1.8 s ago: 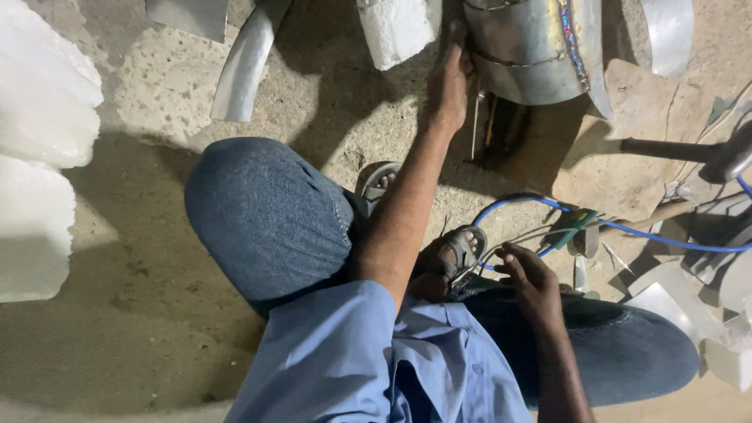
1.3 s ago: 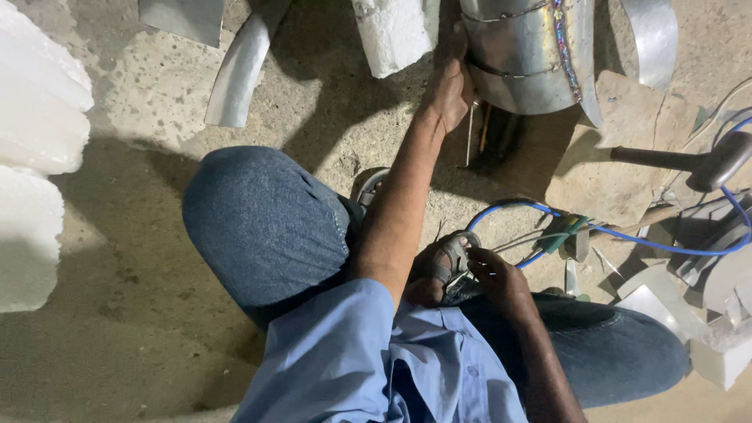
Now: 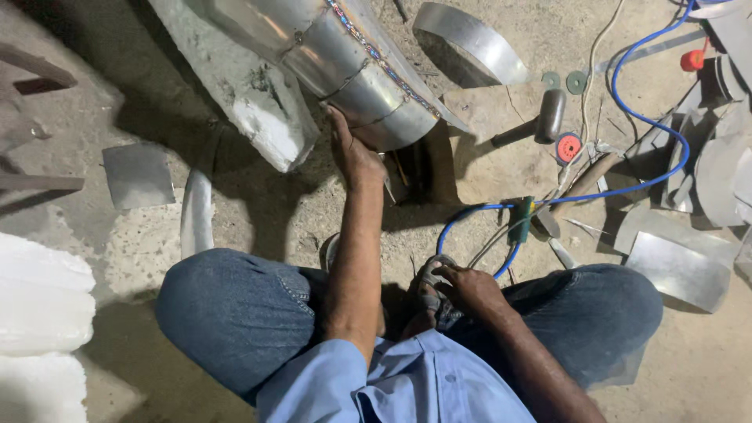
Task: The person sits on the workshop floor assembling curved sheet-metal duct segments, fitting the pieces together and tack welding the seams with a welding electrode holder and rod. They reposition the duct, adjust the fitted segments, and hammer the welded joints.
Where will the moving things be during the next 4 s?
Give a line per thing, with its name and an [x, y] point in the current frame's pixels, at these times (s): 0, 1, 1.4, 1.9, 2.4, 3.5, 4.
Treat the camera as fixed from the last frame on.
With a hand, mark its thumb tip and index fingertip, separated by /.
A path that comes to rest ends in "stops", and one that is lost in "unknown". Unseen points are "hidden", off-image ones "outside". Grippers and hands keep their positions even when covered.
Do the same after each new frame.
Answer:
curved segmented sheet-metal duct: [335, 61] [278, 15] [282, 18] [363, 52] outside [327, 41] [373, 23]
left hand: [330, 114]/[338, 104] [313, 84]/[309, 78] [285, 93]/[308, 96] [317, 90]/[316, 82] [357, 70]/[376, 77] [311, 103]/[315, 91] [373, 69]/[332, 73]
right hand: [440, 288]/[440, 272] [436, 271]/[434, 258] [412, 236]/[413, 225] [419, 265]/[415, 252] [430, 271]/[426, 262] [414, 278]/[411, 266] [412, 274]/[409, 261]

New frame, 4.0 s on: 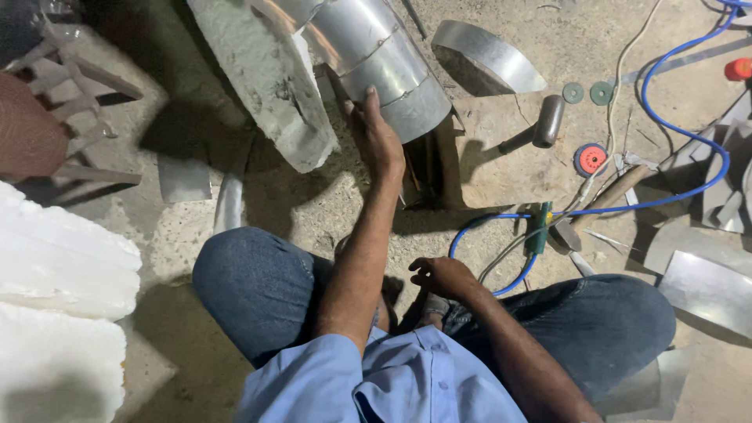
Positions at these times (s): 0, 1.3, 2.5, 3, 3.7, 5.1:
curved segmented sheet-metal duct: [364, 49] [380, 13] outside outside outside [363, 13]
left hand: [367, 88]/[339, 92] [381, 68]/[384, 88] outside outside/[370, 5] [377, 60]/[375, 66] [363, 84]/[375, 96]
right hand: [414, 279]/[413, 268] [424, 109]/[410, 119] [434, 97]/[419, 106] [439, 93]/[422, 104] [429, 104]/[412, 116] [428, 130]/[436, 129]

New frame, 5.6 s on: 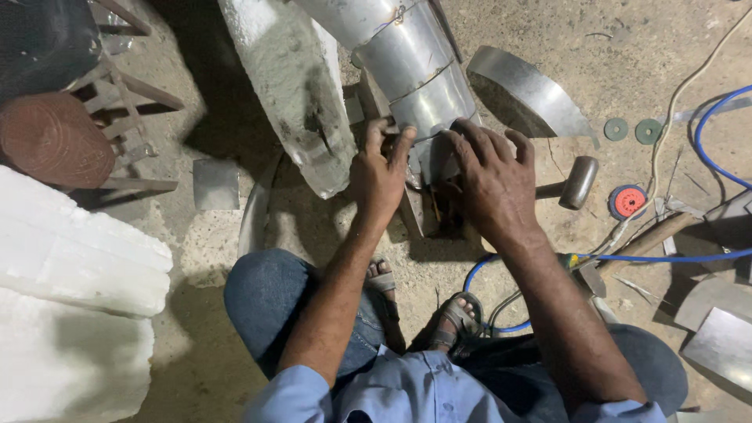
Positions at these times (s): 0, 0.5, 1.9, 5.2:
curved segmented sheet-metal duct: [405, 59] [394, 64] [417, 69] [373, 112]
left hand: [409, 134]/[399, 140] [400, 130]/[394, 154] [412, 115]/[413, 118] [321, 98]/[317, 97]
right hand: [445, 186]/[450, 130] [439, 184]/[502, 129] [445, 180]/[493, 114] [548, 347]/[557, 337]

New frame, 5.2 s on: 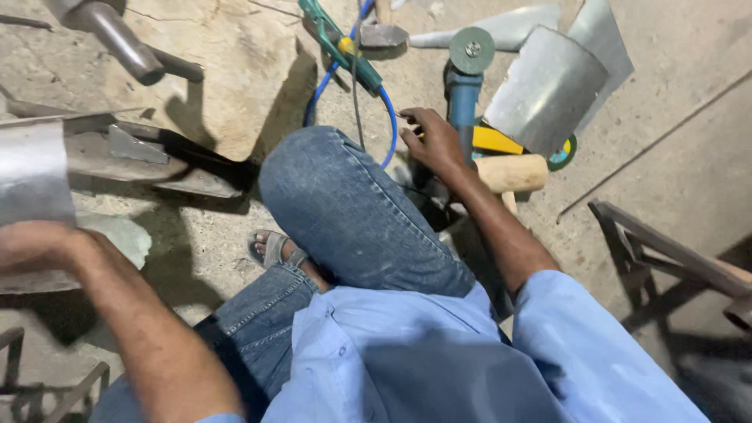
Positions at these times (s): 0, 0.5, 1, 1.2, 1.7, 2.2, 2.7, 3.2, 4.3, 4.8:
curved segmented sheet-metal duct: [33, 174] outside outside outside outside outside outside outside outside outside
green welding electrode holder with rod: [341, 47] [319, 20] outside outside outside [112, 17] [139, 81] [135, 104] [121, 62] [131, 96]
left hand: outside outside outside outside/[2, 179] outside outside/[3, 166] outside/[20, 178] outside/[37, 167] outside/[13, 188] outside/[19, 183]
right hand: [403, 132]/[403, 115] [334, 58]/[337, 25] [455, 4]/outside unknown

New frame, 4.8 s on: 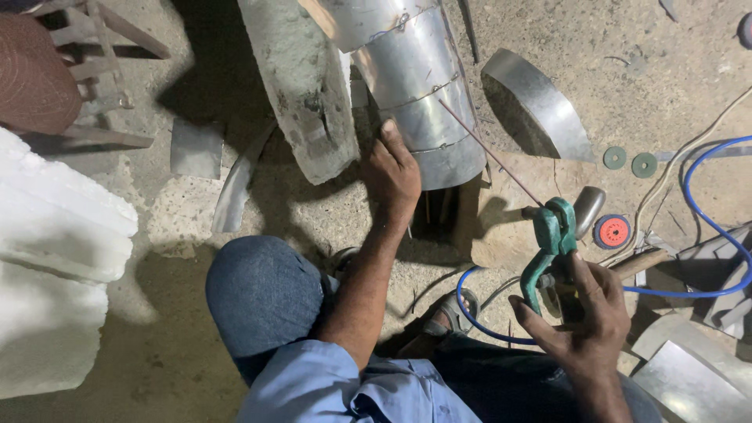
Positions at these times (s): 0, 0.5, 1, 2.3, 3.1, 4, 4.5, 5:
curved segmented sheet-metal duct: [405, 68] [405, 64] [390, 67] [428, 71] [394, 68] [364, 65] [394, 34] [364, 22]
green welding electrode holder with rod: [552, 256] [549, 248] [576, 245] [604, 247] [570, 258] [610, 265] [664, 396] [585, 357]
left hand: [390, 125]/[396, 127] [392, 126]/[398, 132] [400, 134]/[396, 149] [458, 129]/[414, 131] [414, 130]/[398, 141] [365, 143]/[376, 150] [385, 104]/[397, 111] [363, 100]/[365, 104]
right hand: [520, 304]/[573, 254] [515, 297]/[565, 249] [537, 297]/[595, 251] [554, 290]/[631, 252] [531, 306]/[591, 259] [566, 308]/[624, 271] [661, 382]/[677, 374] [512, 361]/[520, 361]

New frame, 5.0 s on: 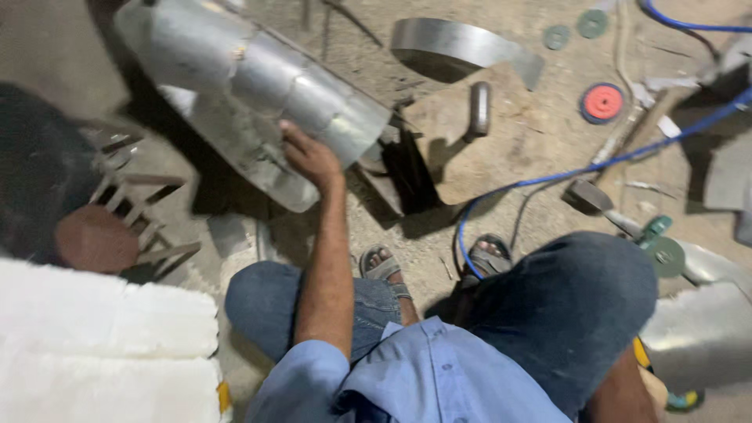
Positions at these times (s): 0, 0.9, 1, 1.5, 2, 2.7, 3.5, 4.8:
curved segmented sheet-metal duct: [253, 73] [253, 111] [248, 113] [215, 160] [327, 182] [392, 176] [436, 166] [437, 180]
green welding electrode holder with rod: [653, 230] hidden hidden hidden hidden hidden [594, 257] [594, 257]
left hand: [285, 124]/[298, 126] [257, 172]/[262, 158] [250, 183]/[258, 159] [177, 247]/[198, 199] [258, 244]/[286, 198] [345, 197]/[366, 183] [409, 206]/[427, 218] [394, 247]/[448, 240]
right hand: [576, 273]/[590, 269] [695, 195]/[712, 169] [645, 169]/[652, 140] [403, 254]/[366, 253] [455, 347]/[433, 307] [496, 318]/[484, 326] [471, 328]/[470, 316] [475, 326]/[471, 320]

